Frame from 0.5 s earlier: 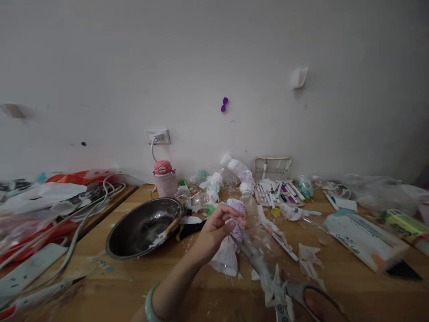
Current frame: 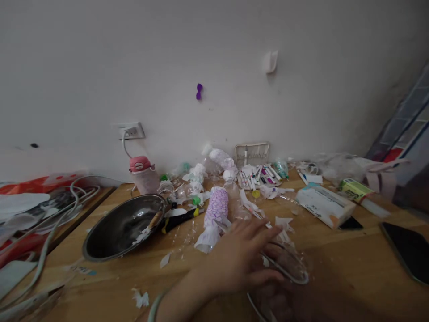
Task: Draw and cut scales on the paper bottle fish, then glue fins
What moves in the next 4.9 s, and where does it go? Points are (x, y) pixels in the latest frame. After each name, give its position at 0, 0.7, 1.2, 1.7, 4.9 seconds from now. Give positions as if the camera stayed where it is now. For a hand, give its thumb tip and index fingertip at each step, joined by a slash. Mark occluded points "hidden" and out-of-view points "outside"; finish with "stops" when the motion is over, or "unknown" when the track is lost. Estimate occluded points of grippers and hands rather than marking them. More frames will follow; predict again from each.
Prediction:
large grey-and-white scissors: hidden (251, 248) (248, 250) (248, 259) hidden
clear plastic piece: (229, 228) (224, 237) (210, 233) (202, 241) (199, 239)
left hand: (280, 282)/(279, 230) (220, 240)/(226, 236) (202, 245)/(203, 251) (196, 238)/(196, 235) (198, 239)/(193, 224)

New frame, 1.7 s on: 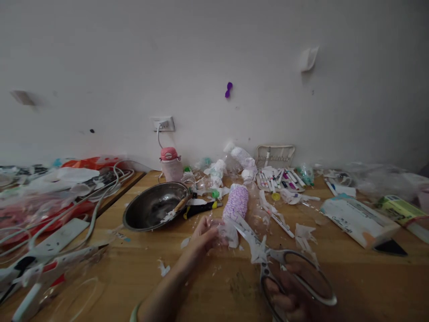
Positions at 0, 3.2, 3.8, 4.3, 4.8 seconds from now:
large grey-and-white scissors: (265, 257) hidden hidden (263, 259) (262, 270)
clear plastic piece: (223, 231) (219, 228) (222, 231) (215, 227) (211, 230)
left hand: (218, 226)/(216, 224) (219, 228)/(215, 214) (214, 223)/(208, 223) (205, 221)/(206, 215) (206, 215)/(211, 217)

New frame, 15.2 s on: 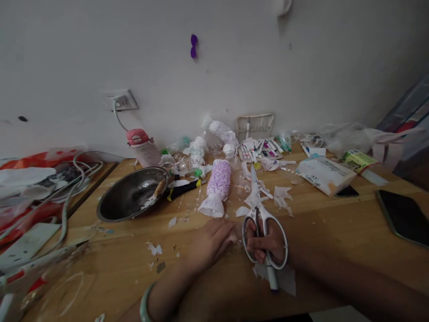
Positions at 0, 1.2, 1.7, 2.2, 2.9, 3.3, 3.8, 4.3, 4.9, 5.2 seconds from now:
large grey-and-white scissors: (259, 211) hidden hidden (248, 226) (247, 222) (248, 221) (251, 219) (250, 220) stops
clear plastic piece: (235, 238) (204, 212) (203, 210) (207, 212) (206, 213) (204, 213) (203, 215) (202, 216) (207, 214) (207, 216)
white marker pen: (271, 272) hidden hidden (279, 211) (279, 210) (278, 209) (274, 204) stops
left hand: (235, 239)/(239, 227) (200, 198)/(198, 212) (199, 200)/(195, 205) (202, 203)/(201, 206) (204, 202)/(200, 205) (204, 201)/(201, 201) (205, 204)/(203, 198) (205, 204)/(205, 198) (207, 203)/(207, 200) (208, 204)/(209, 205)

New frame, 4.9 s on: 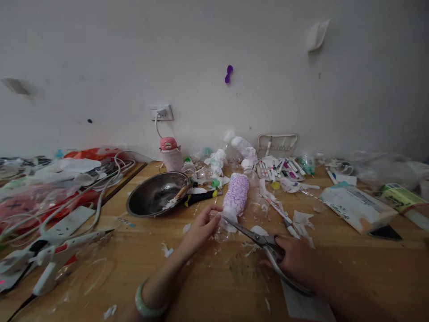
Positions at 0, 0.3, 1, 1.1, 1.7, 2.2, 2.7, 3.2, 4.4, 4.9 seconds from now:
large grey-and-white scissors: (265, 244) (265, 246) (265, 245) (265, 246) (269, 240) (275, 239) (268, 242) (258, 252) stops
clear plastic piece: (221, 226) (221, 229) (222, 230) (222, 230) (207, 222) (217, 217) (213, 220) (214, 221) (219, 229) (218, 223)
white marker pen: (293, 232) (293, 233) (294, 233) (294, 233) (292, 229) (301, 244) (303, 245) (309, 254) stops
left hand: (224, 215)/(222, 213) (224, 216)/(225, 218) (226, 217)/(225, 220) (225, 217)/(225, 221) (205, 204)/(204, 210) (219, 214)/(212, 222) (219, 216)/(217, 226) (226, 216)/(226, 229) (232, 224)/(237, 233) (230, 222)/(233, 232)
right hand: (263, 258)/(273, 256) (261, 263)/(273, 259) (261, 271)/(270, 257) (261, 270)/(271, 259) (265, 254)/(274, 252) (275, 258)/(262, 250) (263, 258)/(263, 258) (259, 269)/(260, 271) (262, 277)/(262, 273) (260, 274)/(262, 272)

